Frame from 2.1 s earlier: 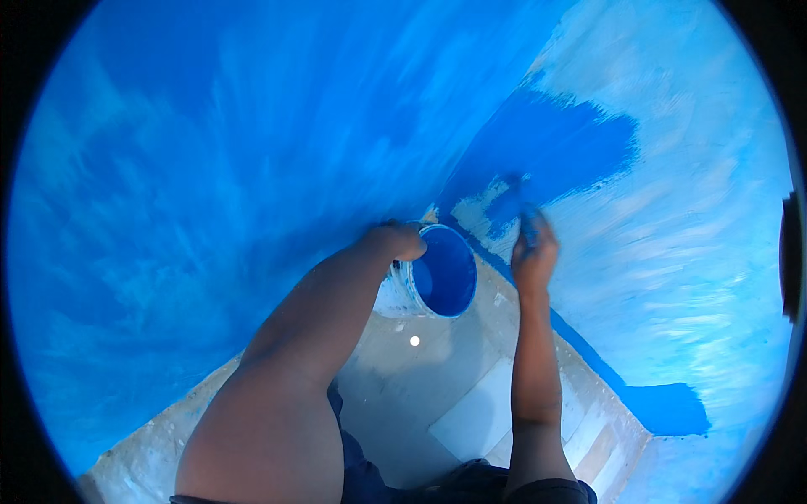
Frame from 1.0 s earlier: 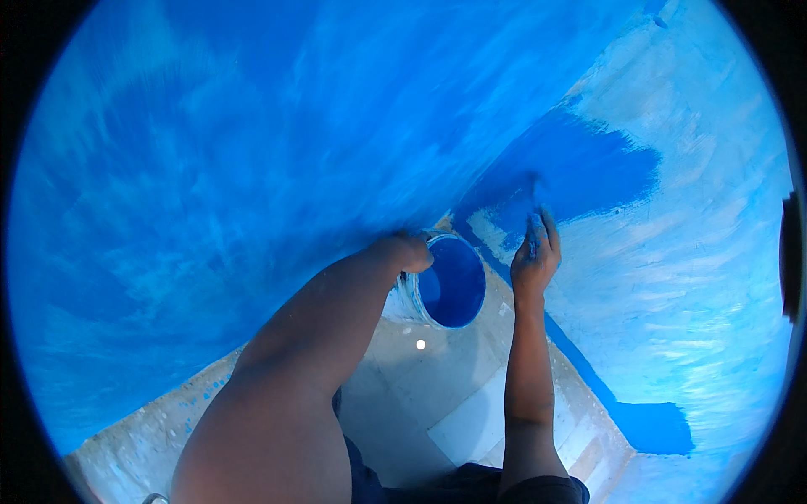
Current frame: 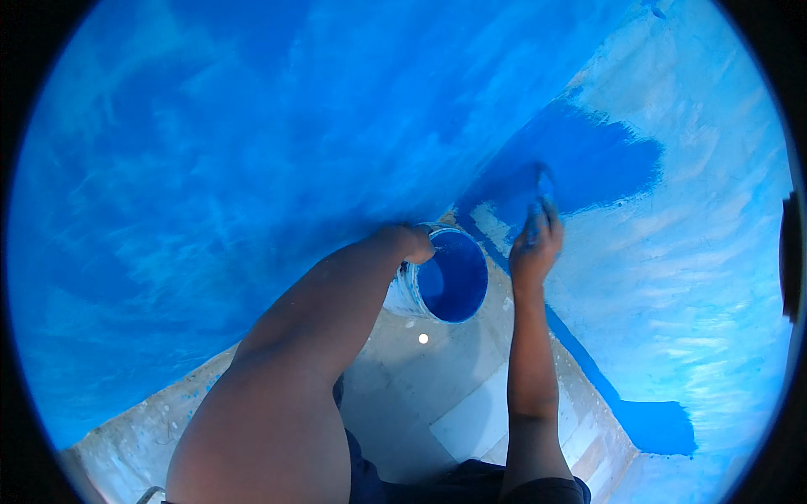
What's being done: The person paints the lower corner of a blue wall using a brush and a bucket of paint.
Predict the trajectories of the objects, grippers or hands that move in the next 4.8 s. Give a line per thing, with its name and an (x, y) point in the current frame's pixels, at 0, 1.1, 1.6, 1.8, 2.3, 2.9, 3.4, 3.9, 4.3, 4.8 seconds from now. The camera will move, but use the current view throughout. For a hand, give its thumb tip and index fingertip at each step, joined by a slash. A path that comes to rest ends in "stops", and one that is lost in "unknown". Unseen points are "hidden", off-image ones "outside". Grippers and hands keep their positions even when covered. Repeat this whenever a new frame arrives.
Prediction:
white paint bucket: (441, 273) (475, 286) (479, 290) (471, 283) (455, 271) (438, 276) (439, 276) (438, 276) (434, 278) (433, 289)
blue paintbrush: (542, 195) (483, 284) (465, 276) (482, 277) (508, 279) (517, 271) (611, 259) (515, 260) (534, 249) (497, 240)
left hand: (422, 254)/(425, 232) (481, 255)/(485, 241) (489, 266)/(486, 249) (483, 259)/(481, 242) (451, 242)/(439, 230) (427, 246)/(406, 239) (428, 238)/(413, 235) (428, 242)/(407, 238) (415, 252)/(398, 248) (399, 270)/(392, 265)
right hand: (529, 223)/(532, 206) (482, 291)/(482, 284) (463, 276)/(462, 268) (483, 279)/(483, 274) (533, 299)/(525, 294) (511, 298)/(503, 282) (607, 280)/(597, 268) (519, 274)/(520, 269) (523, 267)/(527, 263) (497, 268)/(502, 260)

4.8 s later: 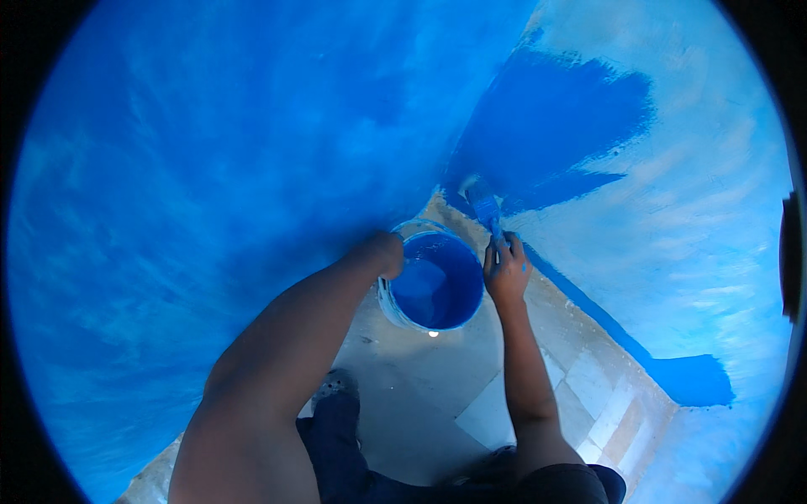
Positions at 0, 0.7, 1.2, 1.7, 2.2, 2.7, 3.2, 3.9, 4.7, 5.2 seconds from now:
white paint bucket: (431, 278) (434, 280) (432, 279) (439, 276) (462, 285) (466, 292) (453, 275) (444, 271) (439, 267) (434, 272)
blue paintbrush: (488, 214) (484, 209) (483, 196) (514, 202) (487, 286) (470, 269) (498, 276) (495, 269) (494, 231) (483, 231)
left hand: (392, 266)/(384, 261) (396, 267)/(386, 265) (391, 267)/(383, 267) (423, 242)/(405, 239) (468, 247)/(469, 232) (474, 254)/(477, 237) (453, 234)/(449, 220) (432, 235)/(414, 229) (420, 234)/(404, 231) (408, 262)/(384, 250)
right hand: (494, 244)/(498, 235) (491, 224)/(487, 209) (491, 217)/(489, 205) (529, 219)/(534, 212) (499, 293)/(499, 280) (461, 287)/(462, 270) (537, 272)/(530, 273) (537, 267)/(528, 266) (511, 247)/(501, 245) (494, 243)/(486, 245)

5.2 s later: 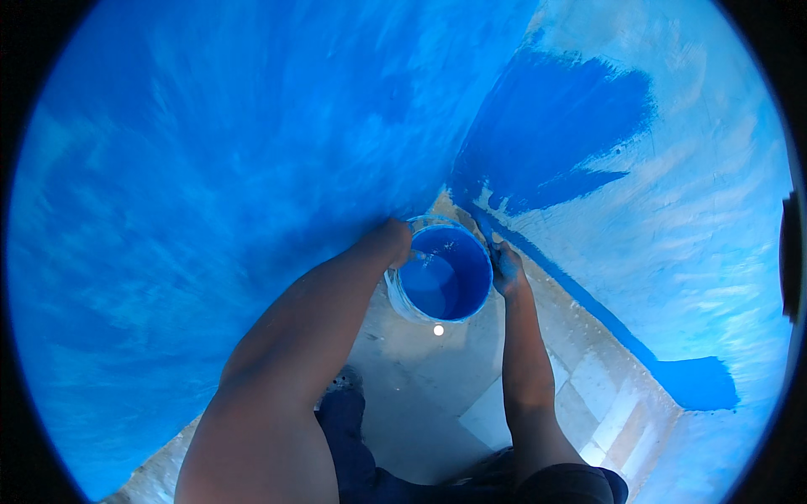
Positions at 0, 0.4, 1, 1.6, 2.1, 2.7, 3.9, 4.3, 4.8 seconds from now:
blue paintbrush: (488, 232) (496, 229) (479, 226) (475, 222) (486, 216) (485, 199) (484, 229) (497, 237) (495, 241)
left hand: (413, 261)/(389, 249) (411, 269)/(391, 255) (409, 272)/(395, 251) (412, 273)/(392, 252) (415, 275)/(394, 259) (391, 271)/(395, 262) (413, 276)/(388, 262) (395, 273)/(389, 263) (415, 278)/(387, 262)
right hand: (498, 243)/(490, 245) (498, 237)/(492, 241) (480, 226)/(474, 233) (481, 219)/(476, 226) (494, 218)/(488, 226) (486, 213)/(482, 222) (488, 236)/(481, 243) (502, 243)/(493, 248) (508, 244)/(500, 250)

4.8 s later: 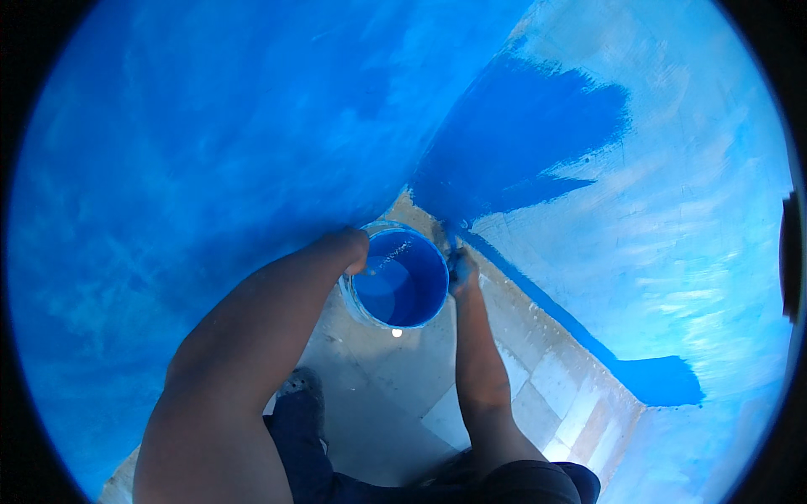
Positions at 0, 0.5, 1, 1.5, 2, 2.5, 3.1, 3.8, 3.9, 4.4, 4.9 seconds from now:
white paint bucket: (395, 276) (393, 275) (390, 274) (391, 272) (422, 273) (419, 269) (424, 274) (430, 275) (429, 277) (438, 278) (460, 284)
blue paintbrush: (451, 241) (467, 225) (438, 230) (520, 199) (492, 221) (595, 181) (631, 162) (679, 162) (635, 190) (480, 293) (463, 279)
left hand: (371, 277)/(342, 260) (369, 273)/(342, 256) (362, 277)/(337, 257) (375, 255)/(359, 237) (425, 240)/(414, 219) (420, 240)/(411, 236) (425, 239)/(412, 230) (428, 237)/(428, 221) (430, 243)/(431, 227) (429, 249)/(436, 228) (448, 254)/(456, 234)
right hand: (465, 244)/(456, 250) (478, 226)/(472, 228) (442, 234)/(436, 242) (528, 216)/(518, 218) (501, 223)/(494, 226) (592, 200)/(580, 200) (623, 180)/(608, 178) (687, 184)/(672, 194) (644, 221)/(630, 233) (492, 306)/(488, 301) (460, 294)/(456, 292)

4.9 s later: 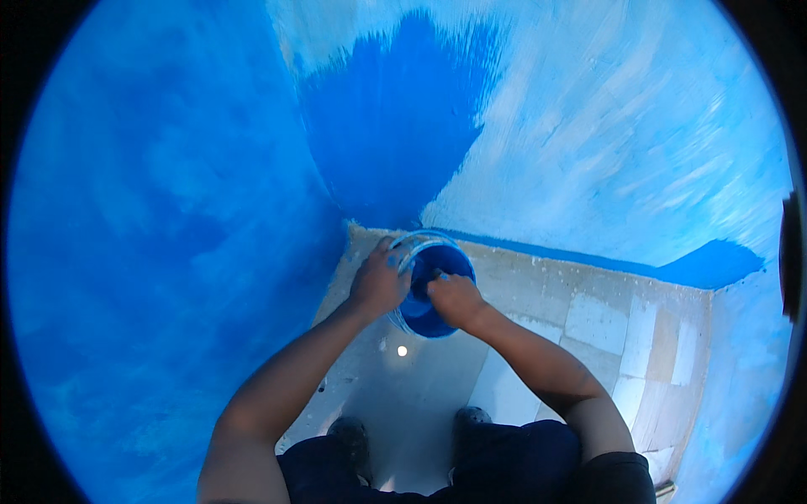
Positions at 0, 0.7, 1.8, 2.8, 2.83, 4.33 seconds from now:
white paint bucket: (431, 286) (424, 274) (394, 273) (395, 276) (395, 276) (409, 277)
blue paintbrush: (439, 276) (464, 284) (543, 140) (506, 164) (523, 145) (468, 168)
left hand: (405, 265)/(405, 242) (401, 253)/(400, 229) (360, 259)/(359, 243) (366, 262)/(365, 239) (366, 262)/(364, 239) (380, 260)/(383, 235)
right hand: (441, 292)/(438, 290) (467, 286)/(466, 280) (556, 172)/(564, 162) (521, 194)/(514, 178) (536, 177)/(531, 158) (493, 185)/(482, 170)

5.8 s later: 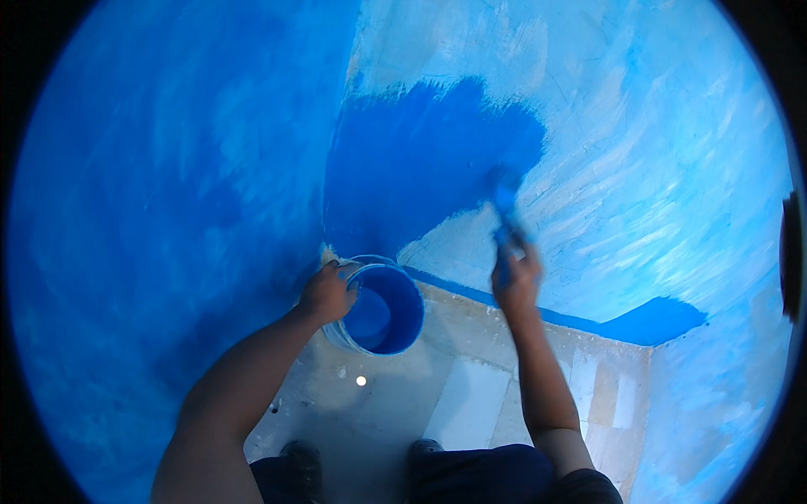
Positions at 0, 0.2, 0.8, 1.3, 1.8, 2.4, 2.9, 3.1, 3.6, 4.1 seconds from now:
white paint bucket: (375, 307) (374, 305) (369, 302) (366, 302) (368, 306) (383, 316) (397, 322) (398, 322) (399, 316) (405, 314)
blue paintbrush: (507, 214) (448, 274) (449, 264) (502, 208) (469, 241) (440, 285) (398, 328) (402, 327) (436, 300) (436, 325)
left hand: (352, 286)/(352, 264) (354, 286)/(352, 265) (345, 282)/(342, 263) (340, 283)/(337, 264) (348, 288)/(345, 269) (364, 292)/(365, 271) (387, 298)/(391, 275) (388, 297)/(391, 273) (389, 289)/(387, 267) (398, 286)/(393, 268)
right hand: (502, 246)/(497, 231) (461, 296)/(454, 284) (455, 296)/(445, 284) (491, 245)/(486, 231) (473, 267)/(467, 258) (450, 297)/(446, 291) (407, 335)/(395, 330) (408, 336)/(396, 330) (447, 302)/(446, 298) (441, 341)/(427, 335)

